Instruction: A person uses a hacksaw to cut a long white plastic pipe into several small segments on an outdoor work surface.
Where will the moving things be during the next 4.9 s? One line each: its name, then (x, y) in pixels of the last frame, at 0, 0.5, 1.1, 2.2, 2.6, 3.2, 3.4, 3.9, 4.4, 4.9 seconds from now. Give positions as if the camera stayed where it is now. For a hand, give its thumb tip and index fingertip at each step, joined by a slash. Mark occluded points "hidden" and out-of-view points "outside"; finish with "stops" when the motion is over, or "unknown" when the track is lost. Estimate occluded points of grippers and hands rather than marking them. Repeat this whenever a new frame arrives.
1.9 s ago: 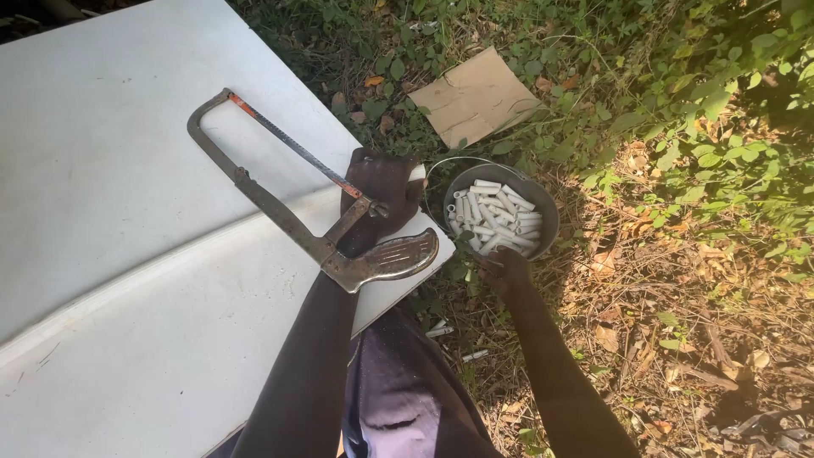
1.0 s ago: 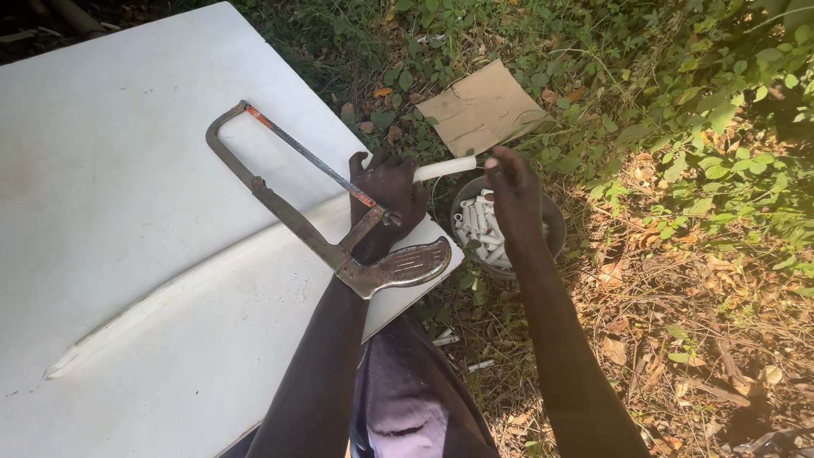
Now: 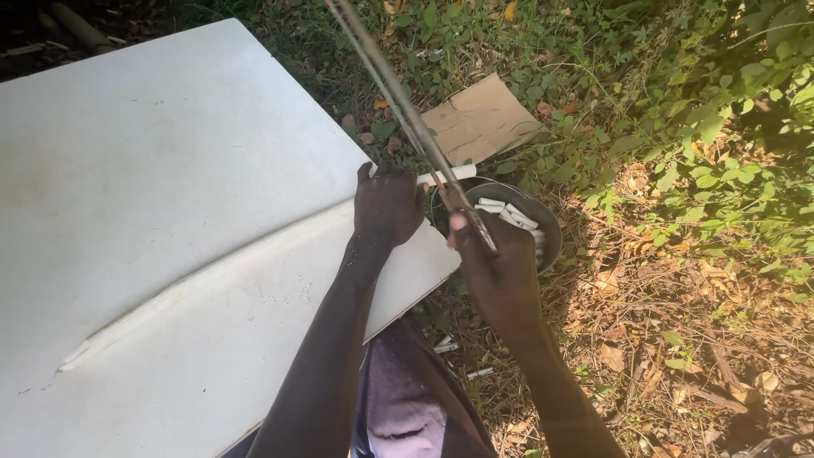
metal hacksaw: (417, 127) (443, 158) (445, 184) (439, 161) (452, 174) (475, 207) (494, 231) (460, 170) (494, 206) (470, 177)
long white plastic pipe: (259, 246) (259, 248) (257, 254) (261, 260) (263, 258) (270, 258) (268, 256) (275, 250) (273, 252) (278, 245)
right hand: (459, 218)/(449, 248) (479, 249)/(462, 289) (477, 268)/(470, 318) (499, 289)/(485, 323) (510, 305)/(500, 333) (519, 322)/(529, 370) (546, 359)/(562, 414) (492, 261)/(486, 307) (537, 321)/(544, 365) (497, 261)/(497, 312)

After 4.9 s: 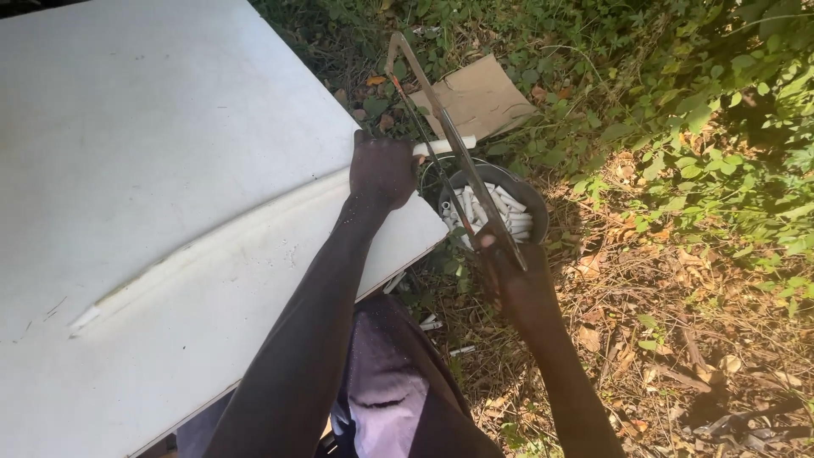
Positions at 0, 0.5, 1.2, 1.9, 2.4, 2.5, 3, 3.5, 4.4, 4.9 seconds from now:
metal hacksaw: (460, 150) (461, 163) (475, 183) (440, 134) (466, 189) (452, 164) (444, 186) (449, 199) (449, 179) (451, 170)
long white plastic pipe: (262, 214) (262, 211) (267, 208) (263, 205) (262, 213) (260, 212) (258, 220) (257, 218) (255, 218) (240, 224)
right hand: (483, 233)/(481, 282) (486, 251)/(475, 298) (501, 284)/(499, 335) (473, 214)/(468, 259) (481, 291)/(474, 320) (473, 255)/(464, 283) (461, 296)/(459, 339) (472, 312)/(460, 343) (459, 289)/(448, 327) (465, 282)/(445, 300)

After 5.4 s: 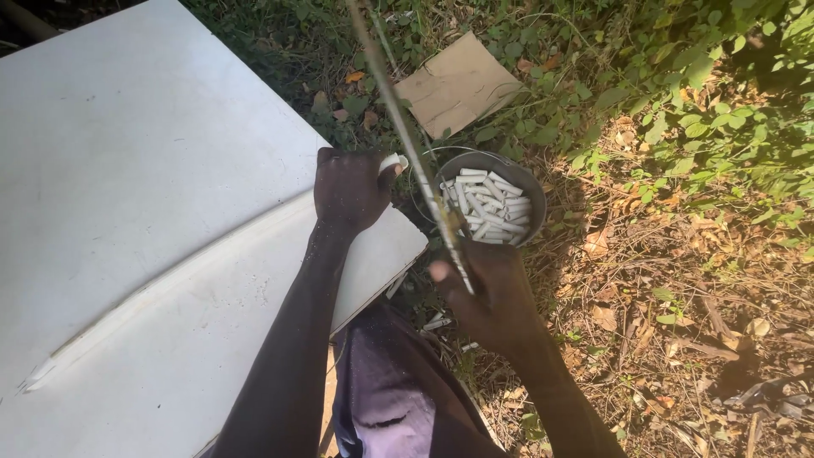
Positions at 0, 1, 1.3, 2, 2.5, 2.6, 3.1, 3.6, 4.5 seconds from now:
metal hacksaw: (407, 140) (289, 211) (289, 211) (289, 211) (289, 211) (289, 211) (289, 211) (285, 216) (408, 143)
long white plastic pipe: (211, 254) (218, 243) (213, 246) (214, 253) (207, 249) (205, 249) (265, 224) (262, 228) (271, 220)
short white pipe segment: hidden (409, 161) (426, 154) hidden hidden hidden hidden hidden hidden
right hand: (430, 262)/(449, 286) (416, 182)/(396, 201) (420, 134)/(423, 152) (531, 201)/(526, 200) (461, 192)/(446, 196) (433, 162)/(412, 164) (442, 136)/(436, 140) (375, 289)/(357, 258) (452, 232)/(450, 281)

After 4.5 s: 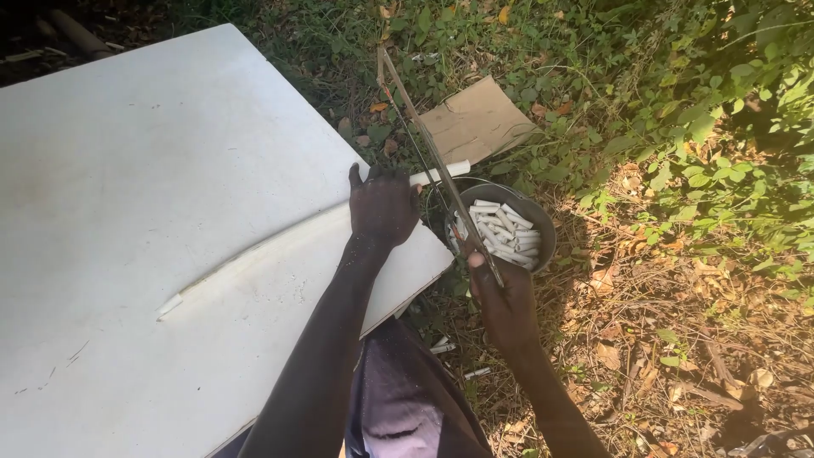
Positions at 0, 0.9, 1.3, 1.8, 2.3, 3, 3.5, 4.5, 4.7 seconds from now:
metal hacksaw: (441, 169) (455, 205) (455, 188) (439, 160) (433, 150) (441, 164) (441, 179) (453, 207) (470, 239)
right hand: (481, 250)/(476, 296) (491, 313)/(503, 359) (489, 289)/(492, 337) (503, 296)/(493, 338) (467, 242)/(465, 284) (467, 241)/(466, 273) (506, 312)/(505, 351) (490, 312)/(473, 325) (508, 351)/(512, 387)

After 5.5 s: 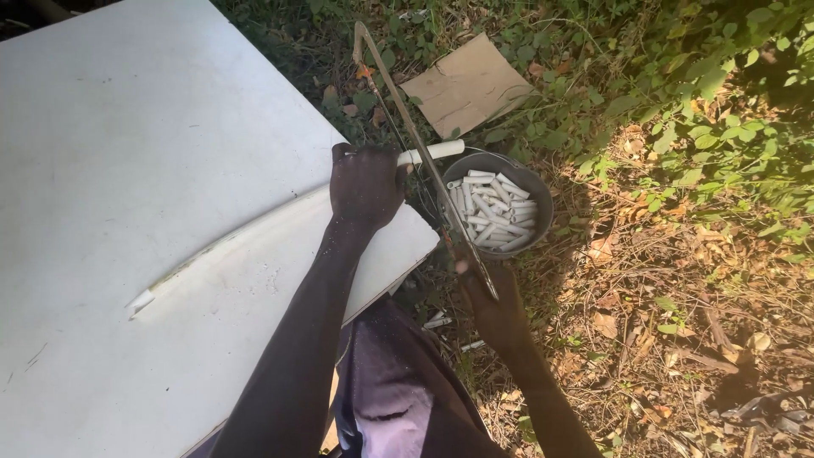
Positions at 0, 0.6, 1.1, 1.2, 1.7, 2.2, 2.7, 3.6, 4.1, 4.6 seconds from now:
metal hacksaw: (425, 155) (436, 165) (441, 180) (430, 147) (465, 196) (453, 184) (460, 182) (435, 133) (300, 203) (295, 215)
long white plastic pipe: (289, 211) (291, 212) (284, 212) (284, 210) (267, 218) (267, 220) (263, 211) (262, 211) (273, 215) (265, 220)
left hand: (402, 166)/(388, 170) (405, 164)/(389, 170) (406, 163)/(387, 172) (405, 162)/(387, 172) (406, 162)/(387, 171) (404, 165)/(388, 166) (402, 170)/(392, 170) (403, 168)/(394, 153) stops
right hand: (464, 289)/(467, 286) (469, 285)/(461, 307) (461, 314)/(456, 311) (448, 288)/(454, 293) (483, 306)/(488, 345) (484, 302)/(494, 332) (493, 285)/(486, 295) (463, 249)/(463, 287) (391, 244)/(386, 239) (478, 210)/(470, 212)

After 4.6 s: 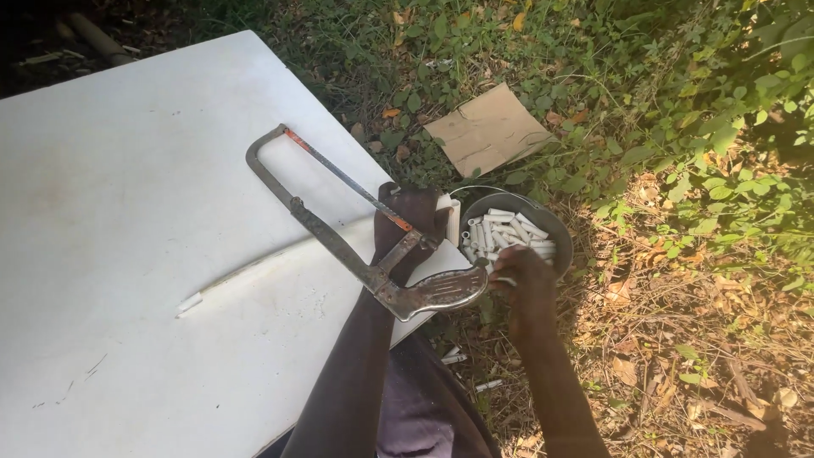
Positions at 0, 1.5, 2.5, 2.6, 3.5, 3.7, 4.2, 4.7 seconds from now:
metal hacksaw: (337, 247) (337, 247) (337, 247) (337, 247) (443, 131) (536, 135) (456, 177) (455, 182)
long white plastic pipe: (305, 251) (302, 247) (357, 229) stops
short white pipe segment: (454, 223) (533, 250) hidden hidden hidden hidden hidden hidden
left hand: (437, 205)/(427, 196) (445, 211)/(439, 204) (445, 206)/(426, 177) (443, 202)/(418, 177) (437, 201)/(425, 208) stops
right hand: (510, 253)/(501, 255) (542, 247)/(530, 256) (483, 184)/(475, 183) (493, 182)/(490, 177) (470, 247)/(460, 247) (497, 263)/(485, 281) (491, 267)/(486, 310) (490, 270)/(490, 318)

